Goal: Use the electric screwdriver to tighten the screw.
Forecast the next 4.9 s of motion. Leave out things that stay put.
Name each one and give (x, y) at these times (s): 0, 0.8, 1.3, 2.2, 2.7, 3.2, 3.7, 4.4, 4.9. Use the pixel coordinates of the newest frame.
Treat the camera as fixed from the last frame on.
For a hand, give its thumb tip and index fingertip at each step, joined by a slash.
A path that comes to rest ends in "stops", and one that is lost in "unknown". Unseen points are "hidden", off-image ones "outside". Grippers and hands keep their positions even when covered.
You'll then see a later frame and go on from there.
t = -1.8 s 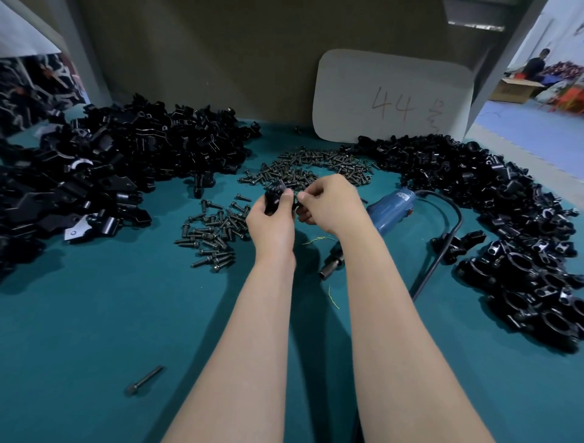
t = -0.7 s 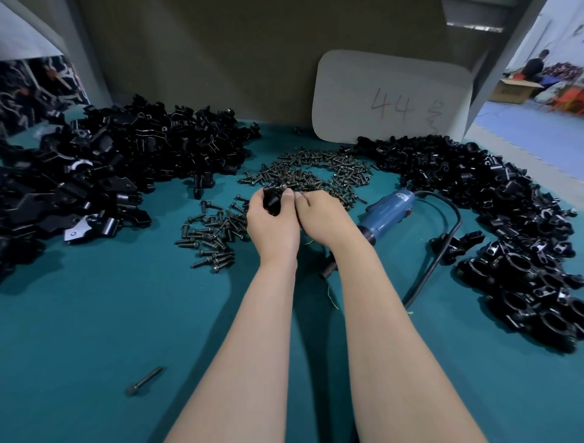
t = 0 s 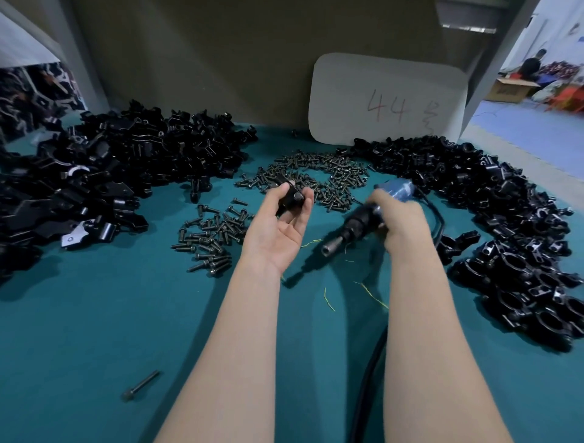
blue electric screwdriver: (376, 208) (383, 198) (387, 197) (385, 195) (382, 191) (382, 187) (396, 181) (410, 174) (401, 179)
black ring clamp assembly: (290, 198) (266, 207) (269, 208) (269, 207) (267, 208) (268, 208) (276, 214) (286, 220) (260, 202)
dark metal screw: (298, 196) hidden hidden hidden hidden hidden hidden hidden (281, 205)
left hand: (292, 186)/(298, 191) (276, 205)/(274, 209) (277, 206)/(263, 208) (277, 209)/(265, 214) (274, 208)/(259, 211) (275, 208)/(261, 213) (290, 213)/(279, 221) (298, 218)/(288, 234) (268, 193)/(272, 201)
right hand: (365, 200)/(374, 203) (415, 162)/(398, 179) (411, 166)/(402, 181) (405, 169)/(396, 181) (400, 165)/(395, 179) (402, 160)/(397, 168) (427, 147)/(409, 154) (445, 139)/(425, 143) (424, 144)/(423, 156)

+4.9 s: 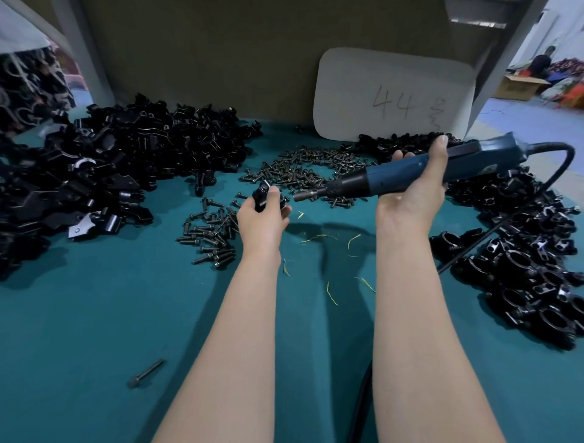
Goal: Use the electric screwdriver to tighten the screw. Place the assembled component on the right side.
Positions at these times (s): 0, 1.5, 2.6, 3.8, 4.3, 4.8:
blue electric screwdriver: (406, 174) (397, 148) (401, 145) (354, 204) (354, 224) (354, 224)
black ring clamp assembly: (264, 196) (263, 200) (275, 208) (305, 186) (465, 204) (434, 263)
left hand: (272, 188)/(276, 196) (270, 192)/(275, 201) (284, 202)/(288, 209) (311, 187)/(305, 161) (456, 218)/(462, 204) (431, 195)/(443, 184)
right hand: (430, 140)/(428, 152) (392, 122)/(412, 124) (396, 111)/(397, 108) (338, 211)/(352, 183) (499, 170)/(488, 169) (481, 177)/(470, 168)

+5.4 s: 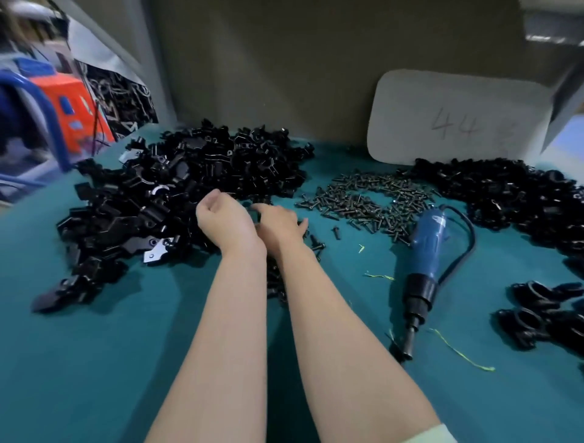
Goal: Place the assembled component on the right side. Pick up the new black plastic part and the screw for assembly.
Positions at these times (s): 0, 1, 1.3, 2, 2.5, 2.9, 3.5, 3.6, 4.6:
black clamp half with bracket: hidden (433, 187) (445, 189) (377, 218) (350, 226) (349, 222) stops
small black clamp half: hidden (490, 211) (479, 209) (434, 207) (389, 228) (388, 224) (404, 219) (406, 211) (371, 221)
left hand: (220, 202)/(221, 191) (448, 184)/(444, 181) (452, 194)/(459, 185) (375, 215)/(386, 201) (347, 210)/(361, 228) (363, 216)/(332, 190) (367, 225)/(362, 216) (376, 226)/(361, 211) (373, 240)/(367, 213)
right hand: (255, 222)/(251, 207) (475, 223)/(483, 205) (464, 218)/(476, 213) (421, 215)/(431, 211) (369, 218)/(380, 243) (373, 210)/(386, 242) (406, 206)/(397, 197) (400, 216)/(398, 192) (367, 228)/(368, 210)

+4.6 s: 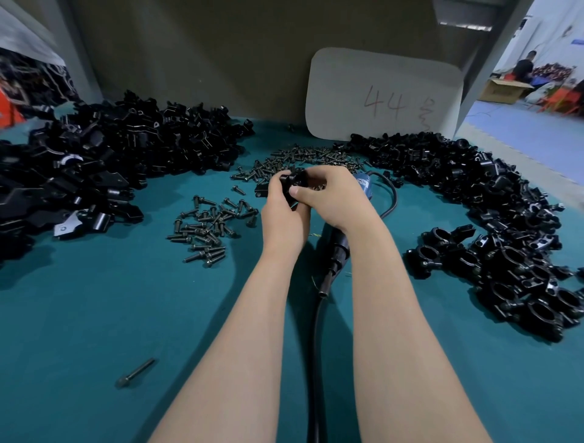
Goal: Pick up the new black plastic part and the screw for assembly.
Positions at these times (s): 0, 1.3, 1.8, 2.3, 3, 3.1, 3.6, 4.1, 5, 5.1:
black clamp half with bracket: (278, 187) (254, 183) (252, 192) (282, 202) (280, 201) (278, 201) (277, 198) (246, 193) (267, 188) (268, 189)
small black clamp half: (297, 182) (265, 188) (259, 185) (291, 198) (289, 198) (286, 198) (285, 197) (254, 188) (281, 191) (282, 192)
dark metal screw: hidden hidden (306, 175) (301, 189) (289, 189) (285, 188) (281, 188) hidden hidden hidden
left hand: (301, 201)/(295, 175) (263, 176)/(266, 179) (268, 181)/(261, 185) (302, 187)/(293, 199) (294, 193)/(286, 207) (291, 191)/(282, 206) (284, 197)/(276, 207) (263, 181)/(255, 185) (282, 181)/(279, 182) (285, 182)/(282, 181)
right hand: (292, 186)/(294, 171) (291, 194)/(294, 181) (307, 171)/(301, 171) (304, 180)/(307, 177) (291, 177)/(292, 179) (287, 173)/(291, 180) (285, 172)/(290, 186) (299, 209)/(311, 196) (297, 184)/(296, 181) (296, 182)/(296, 181)

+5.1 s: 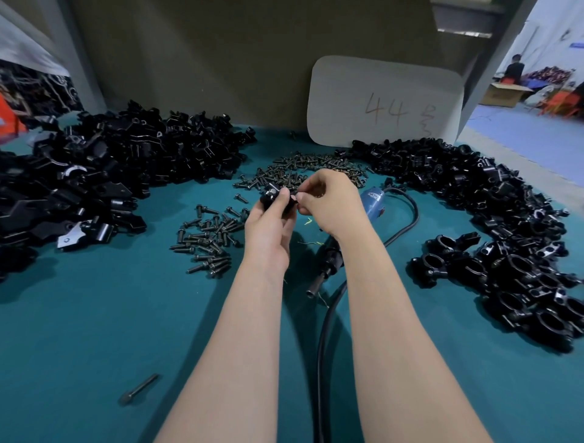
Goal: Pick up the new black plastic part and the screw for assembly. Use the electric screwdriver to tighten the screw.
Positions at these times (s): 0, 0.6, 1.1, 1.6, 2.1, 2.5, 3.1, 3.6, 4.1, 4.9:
blue electric screwdriver: (358, 224) (358, 224) (358, 224) (358, 224) (358, 224) (358, 224) (374, 204) (399, 204) (398, 205) (396, 195)
black clamp half with bracket: (271, 198) (258, 200) (262, 199) (263, 199) (263, 200) (259, 199) (265, 204) (275, 211) stops
small black clamp half: (286, 201) (268, 197) (270, 193) (270, 193) (270, 195) (266, 192) (271, 197) (284, 209) stops
dark metal screw: (295, 197) (281, 203) (284, 202) (286, 200) (289, 199) (282, 202) (288, 209) hidden hidden hidden
left hand: (288, 191)/(285, 190) (277, 190)/(274, 189) (284, 189)/(281, 188) (285, 190)/(283, 189) (283, 191)/(283, 193) (278, 191)/(273, 193) (279, 196)/(279, 201) (287, 207)/(279, 216) (288, 209)/(278, 218) (286, 210)/(275, 220)
right hand: (300, 192)/(299, 190) (283, 186)/(284, 204) (289, 184)/(290, 210) (292, 187)/(293, 213) (289, 196)/(289, 198) (282, 193)/(288, 201) (365, 196)/(371, 197) (437, 169)/(416, 189) (440, 175)/(415, 194) (432, 174)/(414, 182)

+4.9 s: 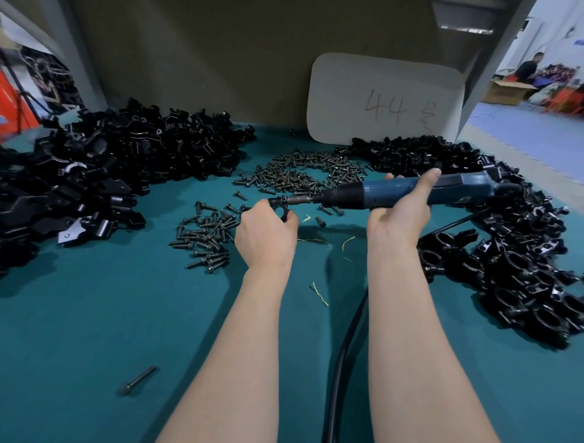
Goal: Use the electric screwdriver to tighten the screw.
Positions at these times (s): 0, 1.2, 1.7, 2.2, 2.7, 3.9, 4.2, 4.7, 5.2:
blue electric screwdriver: (392, 192) (386, 187) (386, 182) (401, 174) (395, 167) (386, 148) (387, 152) (389, 149) (419, 148)
black clamp half with bracket: (276, 208) (273, 208) (271, 211) (256, 194) (258, 196) (249, 201) (250, 201) (259, 204) (293, 226)
small black clamp half: (283, 207) (280, 207) (278, 212) (264, 190) (264, 191) (256, 195) (256, 196) (264, 199) (299, 227)
left hand: (284, 207)/(273, 217) (281, 206)/(269, 212) (283, 212)/(272, 220) (268, 186)/(271, 195) (268, 187)/(270, 194) (258, 189)/(264, 199) (258, 187)/(263, 197) (271, 194)/(275, 207) (277, 196)/(287, 215)
right hand: (429, 170)/(412, 179) (421, 164)/(407, 170) (421, 155)/(401, 155) (429, 144)/(417, 150) (419, 138)/(418, 145) (382, 127)/(404, 130) (386, 129)/(406, 134) (392, 127)/(396, 122) (443, 121)/(420, 107)

